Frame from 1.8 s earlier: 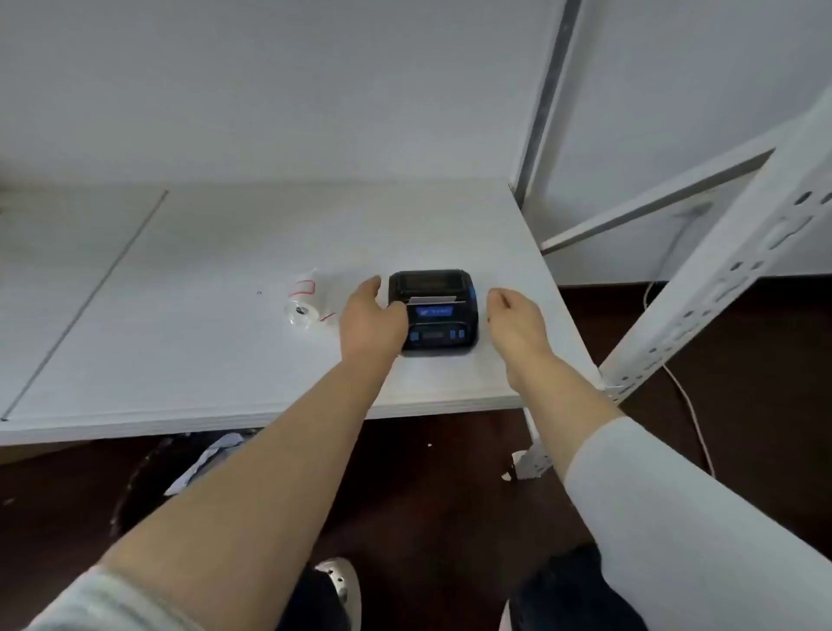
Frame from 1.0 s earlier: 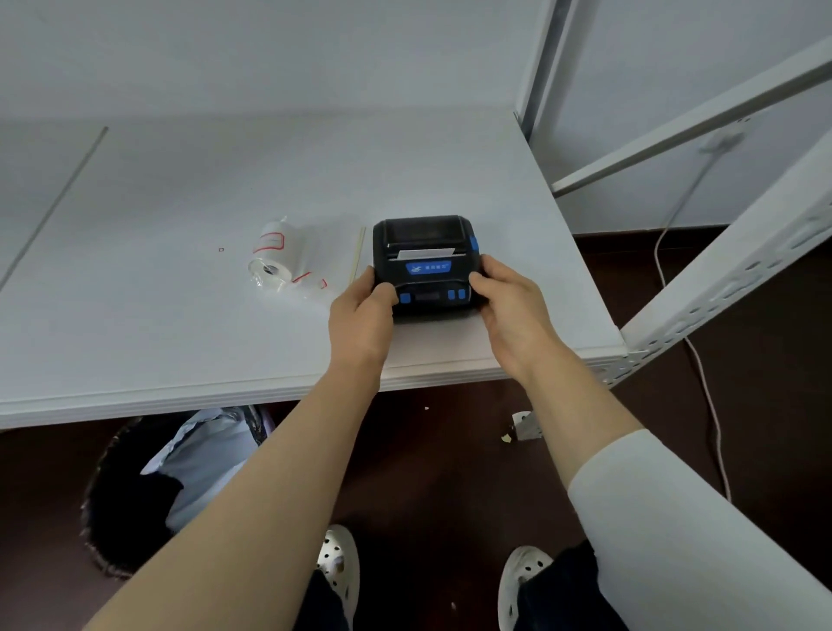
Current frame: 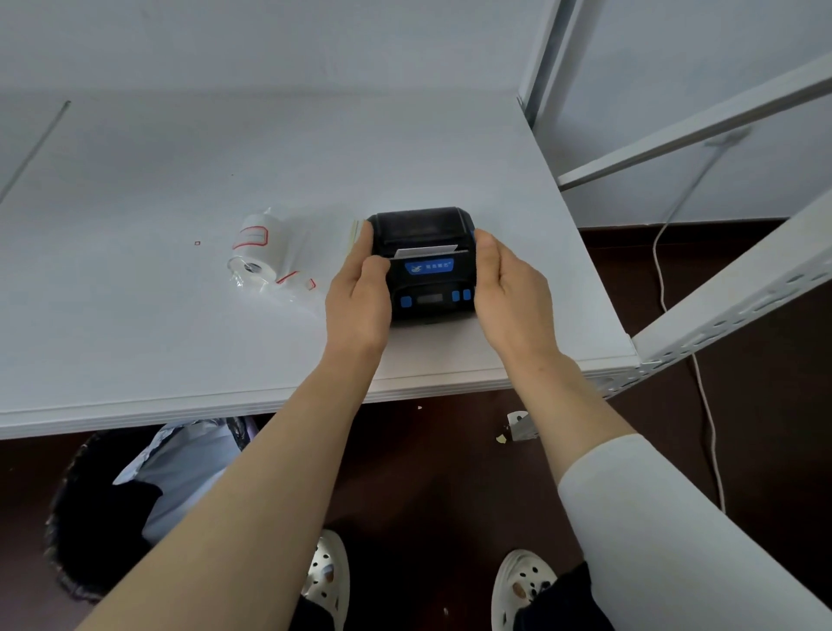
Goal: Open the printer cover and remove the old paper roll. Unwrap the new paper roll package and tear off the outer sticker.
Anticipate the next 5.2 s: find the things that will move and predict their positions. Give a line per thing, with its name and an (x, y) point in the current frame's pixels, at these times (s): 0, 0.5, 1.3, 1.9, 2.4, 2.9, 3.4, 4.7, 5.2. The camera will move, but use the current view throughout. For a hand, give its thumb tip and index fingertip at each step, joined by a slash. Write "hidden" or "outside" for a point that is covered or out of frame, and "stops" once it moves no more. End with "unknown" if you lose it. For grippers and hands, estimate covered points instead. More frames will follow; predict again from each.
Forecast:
old white paper roll remnant: (425, 251) (411, 245) (413, 252) (347, 205) (131, 215) (57, 249) stops
new white paper roll: (256, 250) (256, 250) (256, 250) (256, 250) (256, 250) (256, 250) (267, 253) (260, 248) (282, 254)
clear plastic zip bag: (291, 255) (291, 255) (291, 255) (291, 255) (291, 255) (319, 270) (275, 261) (257, 250) (273, 255)
left hand: (377, 263)/(377, 217) (371, 259)/(374, 210) (397, 286)/(352, 201) (314, 208)/(333, 212) (229, 280)/(204, 222) (359, 322)/(327, 270) (250, 293)/(265, 294) (260, 274)/(266, 273) (262, 263)/(271, 272)
right hand: (487, 236)/(466, 238) (490, 228)/(467, 258) (483, 198)/(473, 182) (453, 230)/(444, 170) (319, 259)/(300, 204) (353, 266)/(322, 242) (306, 306)/(287, 275) (275, 273)/(273, 270) (289, 248)/(284, 250)

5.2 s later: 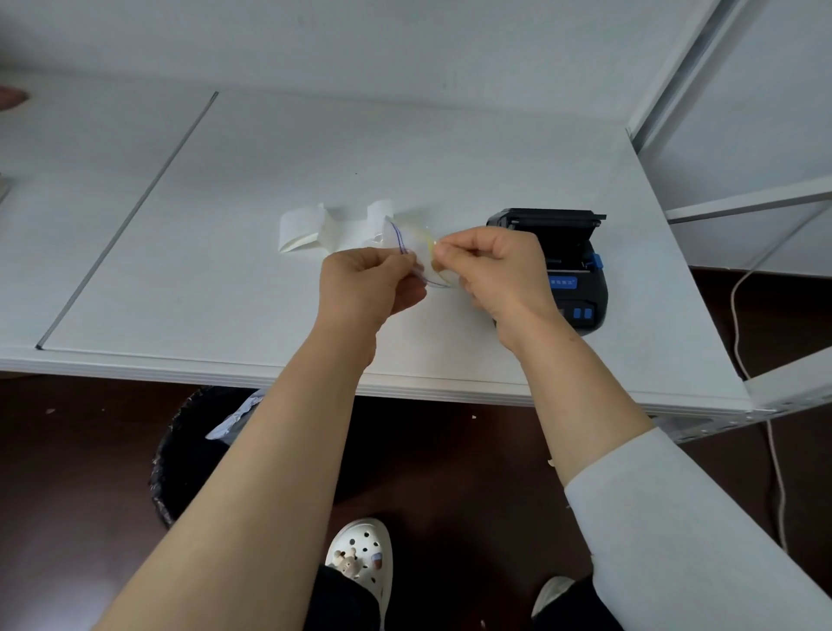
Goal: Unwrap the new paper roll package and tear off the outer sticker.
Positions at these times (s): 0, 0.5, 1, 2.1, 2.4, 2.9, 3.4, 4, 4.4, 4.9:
new white paper roll: (411, 252) (409, 272) (407, 305) (392, 282) (395, 273) (403, 276) (398, 278) (399, 268) (433, 245) (452, 280)
clear plastic zip bag: (415, 252) (418, 250) (422, 258) (401, 274) (409, 291) (385, 278) (381, 294) (359, 292) (386, 266) (406, 212)
red-bordered white sticker: hidden hidden hidden hidden hidden (404, 257) (386, 267) (401, 254) (437, 230) (452, 270)
left hand: (411, 259)/(422, 269) (369, 233)/(359, 215) (395, 231)/(381, 209) (360, 289)/(363, 248) (393, 269)/(387, 294) (343, 265)/(321, 238) (380, 282)/(356, 254) (352, 279)/(352, 264) (356, 275)/(331, 197) (412, 299)/(407, 246)
right hand: (438, 248)/(434, 250) (477, 216)/(467, 213) (454, 248)/(469, 209) (453, 252)/(440, 233) (451, 263)/(439, 246) (468, 283)/(448, 246) (437, 306)/(432, 260) (402, 289)/(420, 250) (440, 273)/(466, 219) (463, 309)/(489, 235)

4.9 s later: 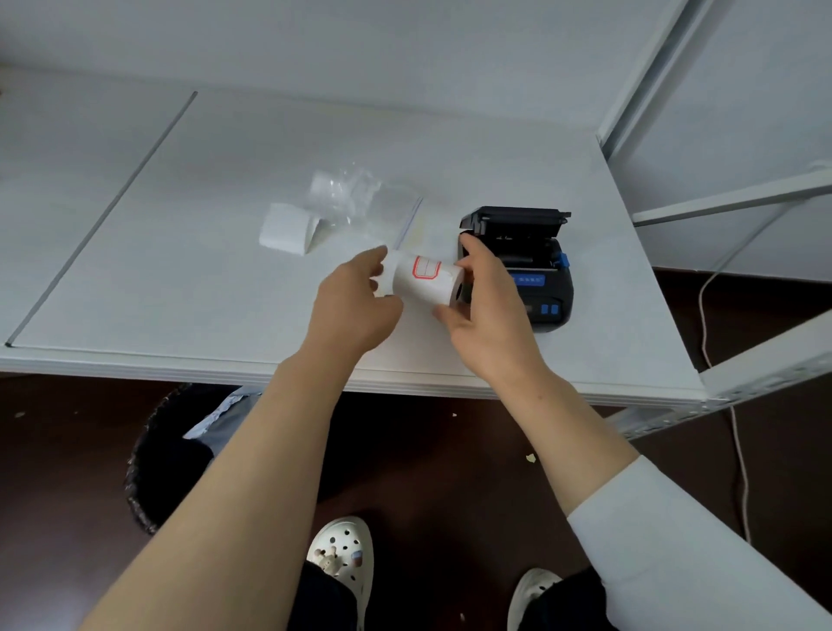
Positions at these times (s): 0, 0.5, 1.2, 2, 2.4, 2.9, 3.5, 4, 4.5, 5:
new white paper roll: (426, 278) (441, 297) (424, 313) (418, 318) (419, 318) (416, 316) (417, 315) (420, 308) (428, 306) (426, 303)
red-bordered white sticker: (426, 268) (440, 283) (429, 317) (432, 326) (431, 326) (430, 326) (431, 323) (428, 315) (432, 305) (432, 294)
left hand: (387, 296)/(382, 245) (434, 295)/(420, 275) (428, 335)/(418, 286) (430, 344)/(427, 296) (430, 346)/(425, 296) (429, 344)/(424, 295) (426, 343)/(421, 292) (424, 327)/(417, 283) (421, 325)/(414, 270) (417, 320)/(419, 270)
right hand: (436, 305)/(461, 234) (452, 319)/(460, 257) (440, 303)/(428, 281) (435, 303)/(430, 302) (441, 307)/(435, 308) (431, 307)/(427, 306) (437, 298)/(434, 300) (444, 297)/(435, 298) (447, 282)/(442, 282) (445, 272)/(442, 271)

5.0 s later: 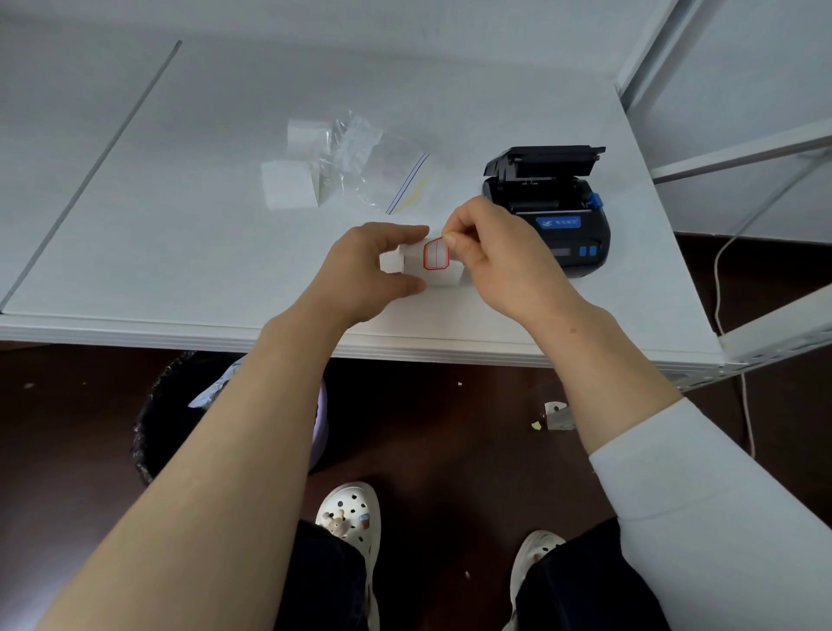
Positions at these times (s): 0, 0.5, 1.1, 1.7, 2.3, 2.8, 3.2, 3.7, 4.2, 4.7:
red-bordered white sticker: (437, 254) (437, 238) (440, 255) (444, 254) (446, 254) (447, 256) (446, 258) (444, 256) (441, 272) (445, 272)
left hand: (421, 282)/(423, 229) (419, 247)/(424, 248) (432, 270)/(438, 244) (426, 260)/(427, 240) (427, 262)/(423, 239) (427, 259)/(423, 239) (427, 268)/(420, 229) (427, 241)/(417, 217) (457, 303)/(448, 242) (445, 294)/(448, 239)
right hand: (450, 229)/(447, 228) (448, 232)/(446, 220) (447, 252)/(433, 210) (433, 259)/(427, 249) (439, 256)/(433, 248) (452, 247)/(441, 246) (446, 246)/(437, 245) (444, 247)/(440, 250) (432, 276)/(446, 268) (436, 269)/(442, 264)

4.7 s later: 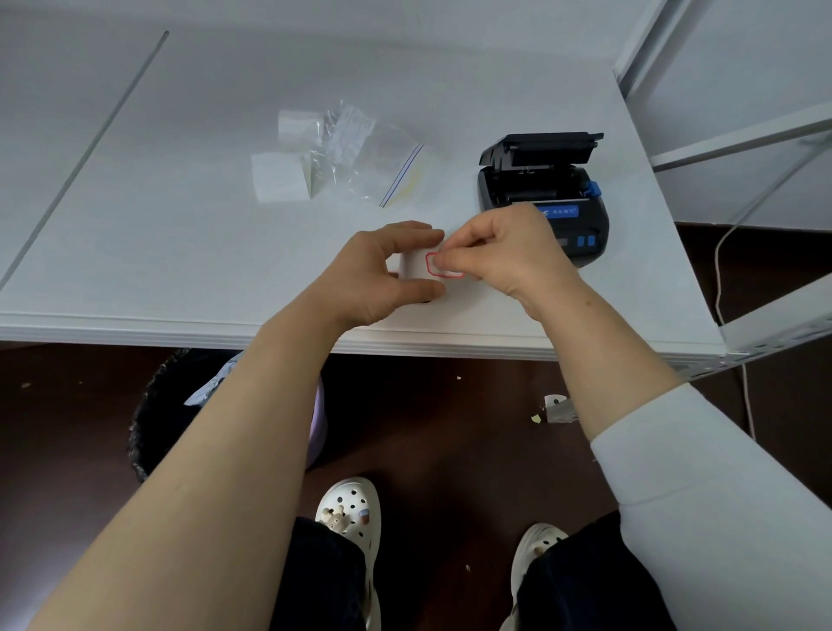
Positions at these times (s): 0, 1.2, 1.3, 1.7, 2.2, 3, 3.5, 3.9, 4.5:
new white paper roll: (420, 267) (419, 267) (421, 268) (422, 268) (417, 269) (324, 217) (379, 226) (425, 231) (446, 223)
red-bordered white sticker: (439, 264) (435, 268) (436, 268) (438, 268) (446, 242) (369, 211) (393, 189) stops
left hand: (440, 286)/(442, 230) (439, 291)/(442, 234) (439, 291)/(443, 234) (440, 291)/(444, 236) (442, 299)/(452, 231) (352, 215)/(313, 170) (412, 245)/(384, 188) (458, 263)/(411, 163) (454, 266)/(449, 185)
right hand: (430, 261)/(437, 256) (433, 270)/(442, 264) (433, 271)/(442, 265) (434, 271)/(445, 264) (441, 242)/(451, 241) (379, 216)/(383, 202) (397, 205)/(393, 208) (444, 228)/(450, 231) (421, 249)/(435, 241)

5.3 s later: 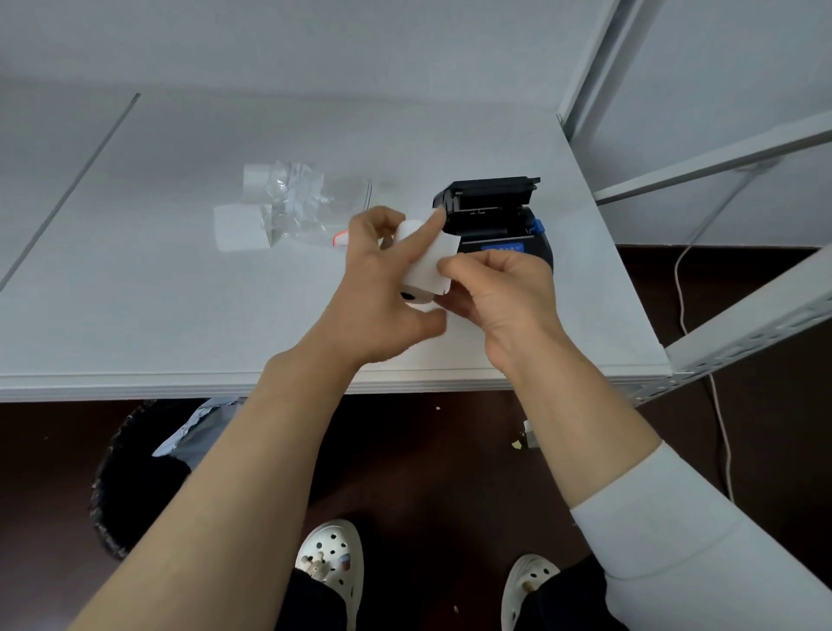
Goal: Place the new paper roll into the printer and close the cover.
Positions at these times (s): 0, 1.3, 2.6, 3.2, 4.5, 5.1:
new white paper roll: (426, 260) (508, 221) (510, 252) (492, 256) (505, 264) (491, 264)
left hand: (441, 310)/(438, 216) (489, 246)/(500, 188) (482, 274)/(502, 217) (478, 262)/(485, 231) (477, 247)/(480, 260) (472, 260)/(485, 260)
right hand: (439, 270)/(447, 273) (525, 212)/(535, 212) (525, 233)/(533, 230) (509, 236)/(513, 239) (532, 239)/(520, 270) (510, 229)/(506, 255)

